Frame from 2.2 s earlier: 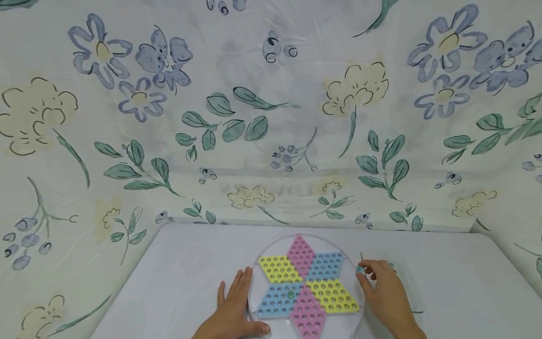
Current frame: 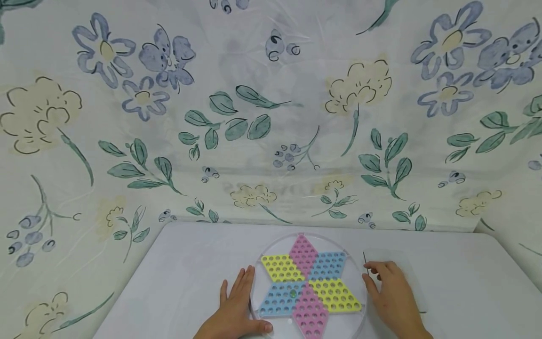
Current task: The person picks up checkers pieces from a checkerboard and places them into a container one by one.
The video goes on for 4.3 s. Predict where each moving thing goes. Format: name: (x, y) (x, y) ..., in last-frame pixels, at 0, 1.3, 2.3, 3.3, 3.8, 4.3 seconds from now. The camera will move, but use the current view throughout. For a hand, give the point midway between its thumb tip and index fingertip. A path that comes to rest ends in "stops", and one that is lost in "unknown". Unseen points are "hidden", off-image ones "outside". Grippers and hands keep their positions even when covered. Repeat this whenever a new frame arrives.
right hand: (349, 271) (299, 277) (279, 286) (277, 294) (278, 294) (282, 292)

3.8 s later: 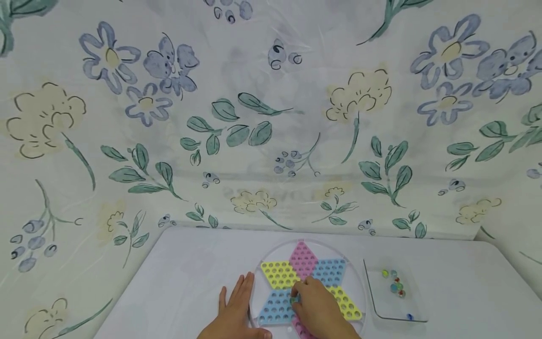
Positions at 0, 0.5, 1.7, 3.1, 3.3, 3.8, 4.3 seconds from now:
green glass marble: (294, 300) (296, 297) (312, 290) (355, 284) (360, 284) (374, 285) (376, 287)
right hand: (278, 300) (282, 298) (298, 292) (339, 284) (345, 283) (358, 285) (361, 286)

